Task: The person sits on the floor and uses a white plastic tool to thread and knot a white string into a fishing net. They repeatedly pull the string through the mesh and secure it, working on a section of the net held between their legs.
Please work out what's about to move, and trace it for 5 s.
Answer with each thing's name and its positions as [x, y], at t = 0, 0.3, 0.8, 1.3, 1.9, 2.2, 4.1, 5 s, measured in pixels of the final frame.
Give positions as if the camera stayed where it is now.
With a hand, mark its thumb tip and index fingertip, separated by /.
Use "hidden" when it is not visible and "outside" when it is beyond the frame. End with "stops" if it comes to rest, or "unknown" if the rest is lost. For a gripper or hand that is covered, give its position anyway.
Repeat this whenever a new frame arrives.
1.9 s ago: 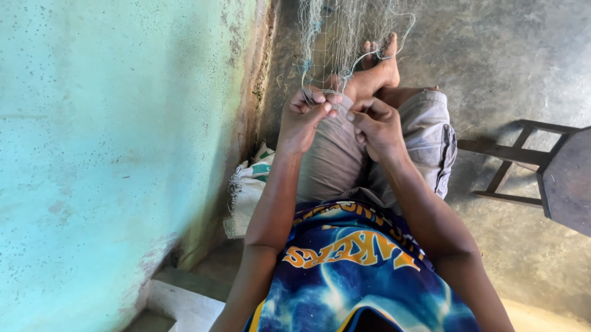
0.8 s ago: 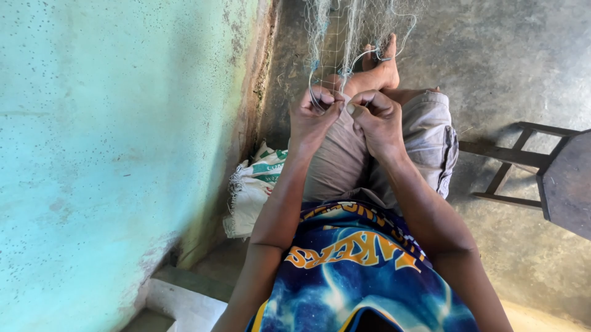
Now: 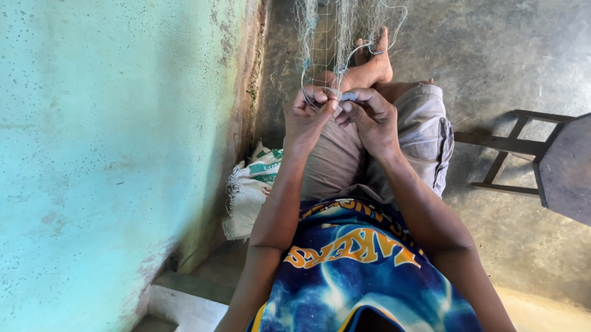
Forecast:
fishing net with white edge cord: [336, 39] [335, 41] [336, 34] [334, 36] [334, 39] [334, 40] [329, 22] [290, 32]
white plastic netting needle: hidden hidden hidden hidden hidden hidden [449, 116] [319, 115]
small razor blade: [348, 96] [345, 98] [336, 102] [341, 97] [342, 95] [339, 107] [563, 174] [563, 174]
left hand: [340, 101]/[328, 99] [343, 103]/[330, 99] [335, 101]/[324, 97] [338, 106]/[328, 101] [334, 106]/[325, 103] [332, 107]/[326, 104] [288, 98]/[295, 96] [265, 116]/[270, 106]
right hand: [347, 104]/[348, 99] [345, 105]/[347, 99] [335, 112]/[342, 102] [344, 100]/[343, 103] [345, 98]/[344, 99] [342, 110]/[343, 111] [437, 127]/[432, 121] [328, 122]/[318, 110]

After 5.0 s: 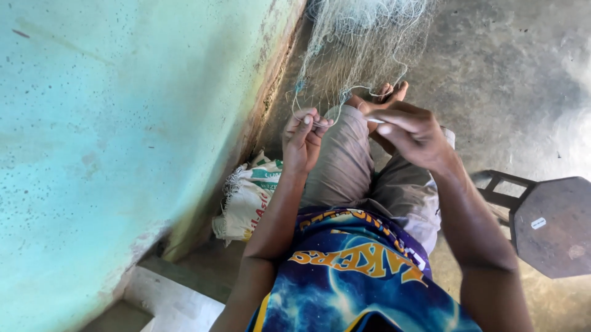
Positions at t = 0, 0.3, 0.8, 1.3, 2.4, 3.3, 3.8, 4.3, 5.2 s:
fishing net with white edge cord: [351, 51] [351, 56] [354, 58] [359, 50] [358, 65] [374, 25] [376, 54] [378, 61] [387, 54]
white plastic netting needle: [375, 120] [346, 121] [348, 123] [344, 132] [424, 153] [329, 56] [346, 108] [374, 132] [371, 114]
left hand: [307, 117]/[313, 110] [318, 127]/[326, 120] [331, 126]/[338, 121] [336, 123]/[346, 118] [340, 128]/[336, 124] [349, 132]/[342, 130] [348, 128]/[340, 125] [356, 128]/[347, 125] [363, 127]/[358, 130]
right hand: [383, 126]/[374, 116] [355, 117]/[361, 112] [353, 119]/[356, 114] [345, 134]/[347, 120] [436, 157]/[426, 145] [322, 42]/[314, 51] [363, 109]/[345, 100] [374, 142]/[378, 128] [371, 119]/[377, 107]

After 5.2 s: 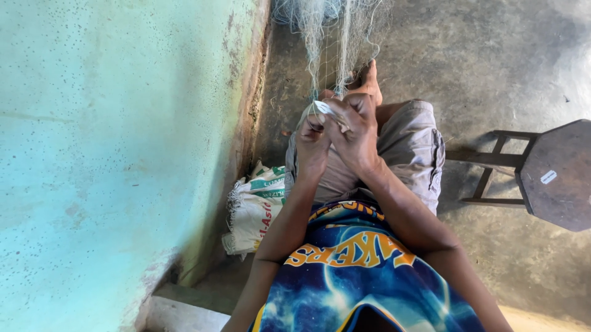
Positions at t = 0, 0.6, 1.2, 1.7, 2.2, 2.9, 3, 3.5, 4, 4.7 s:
fishing net with white edge cord: [334, 46] [336, 58] [334, 71] [319, 64] [318, 65] [298, 50] [301, 48] [320, 60] [326, 54] [324, 62]
white plastic netting needle: [326, 110] [353, 202] [336, 225] [383, 186] [385, 158] [305, 83] [309, 87] [254, 136] [283, 139] [326, 182]
left hand: [330, 122]/[326, 125] [333, 127]/[326, 123] [320, 153]/[314, 148] [322, 138]/[312, 134] [317, 140]/[307, 136] [317, 135]/[309, 134] [317, 136]/[309, 136] [318, 137]/[307, 127] [313, 130]/[309, 129] [308, 123]/[306, 130]
right hand: [328, 114]/[329, 101] [354, 204]/[343, 191] [342, 225]/[328, 222] [390, 190]/[372, 185] [390, 157]/[378, 149] [304, 71]/[295, 71] [310, 77]/[297, 77] [271, 137]/[262, 142] [298, 139]/[290, 148] [336, 185]/[329, 184]

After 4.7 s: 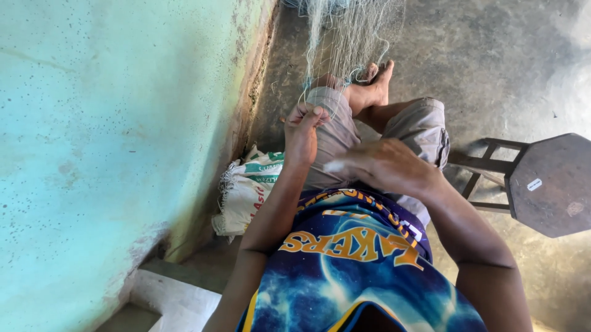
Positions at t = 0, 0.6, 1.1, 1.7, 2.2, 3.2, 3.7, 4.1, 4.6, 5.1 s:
fishing net with white edge cord: [344, 44] [346, 45] [354, 38] [349, 41] [350, 45] [356, 38] [344, 52] [344, 56] [347, 54] [347, 52]
white plastic netting needle: [336, 166] [347, 115] [345, 112] [386, 111] [354, 116] [321, 110] [384, 150] [357, 200] [354, 195] [347, 188]
left hand: [320, 107]/[316, 113] [321, 105]/[323, 116] [329, 107]/[329, 119] [327, 106]/[331, 119] [325, 107]/[326, 116] [333, 114]/[331, 123] [331, 115]/[331, 120] [328, 122]/[327, 124] [335, 115]/[322, 123] [312, 107]/[312, 115]
right hand: [346, 170]/[338, 168] [349, 125]/[353, 112] [342, 116]/[349, 106] [379, 119]/[375, 104] [360, 122]/[356, 105] [324, 114]/[326, 99] [371, 152]/[365, 140] [344, 199]/[336, 189] [345, 198]/[334, 191] [337, 191]/[327, 186]

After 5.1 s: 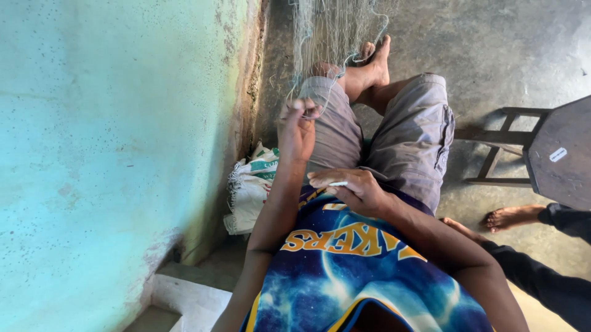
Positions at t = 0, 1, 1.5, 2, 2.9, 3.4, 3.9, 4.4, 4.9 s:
fishing net with white edge cord: [331, 41] [340, 24] [420, 11] [415, 9] [383, 17] [339, 36] [332, 46] [331, 53] [330, 54]
white plastic netting needle: [337, 184] [359, 126] stops
small razor blade: [558, 154] [558, 154] [558, 154] [544, 159] [442, 129] [351, 101] [339, 111] stops
left hand: [301, 102]/[302, 111] [309, 126]/[302, 120] [318, 133]/[317, 122] [326, 141]/[327, 125] [352, 130]/[347, 119] [330, 123]/[326, 117] stops
right hand: [327, 188]/[318, 184] [409, 145]/[406, 134] [533, 153]/[567, 157] [537, 164]/[539, 159] [340, 113]/[344, 115] [349, 106]/[350, 99] [342, 116]/[343, 110] [340, 118]/[340, 113] [339, 117]/[338, 114]

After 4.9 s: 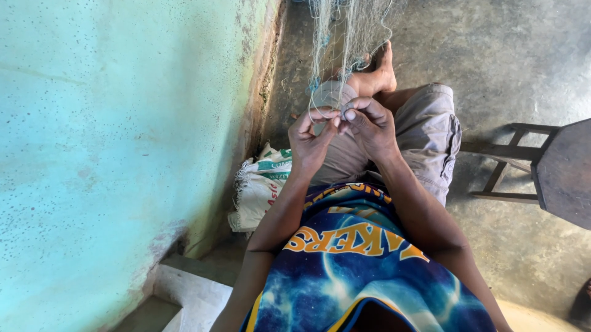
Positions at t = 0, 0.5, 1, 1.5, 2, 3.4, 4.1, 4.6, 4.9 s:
fishing net with white edge cord: [344, 51] [342, 52] [341, 51] [339, 35] [377, 11] outside [369, 6] [340, 33] [336, 30]
white plastic netting needle: [369, 122] [369, 122] [369, 122] [369, 122] [369, 122] [369, 122] [369, 122] [475, 153] [568, 180]
small razor blade: [346, 109] [345, 109] [341, 110] [390, 128] outside [480, 156] [497, 143] stops
dark octagonal wooden stool: [565, 172] [565, 172] [565, 172] [565, 172] [565, 172] [534, 163] [530, 160] stops
left hand: [338, 118]/[337, 112] [334, 119]/[332, 114] [334, 119]/[331, 113] [308, 117]/[302, 112] [311, 112]/[307, 106] [317, 109]/[315, 103] [301, 111]/[299, 105] [306, 116]/[305, 108] [301, 112]/[300, 107]
right hand: [349, 114]/[349, 111] [347, 114]/[347, 109] [343, 113]/[343, 110] [395, 129]/[395, 121] outside [483, 156]/[476, 158] [528, 175]/[535, 173] [534, 184]/[543, 182] [566, 189]/[555, 183]

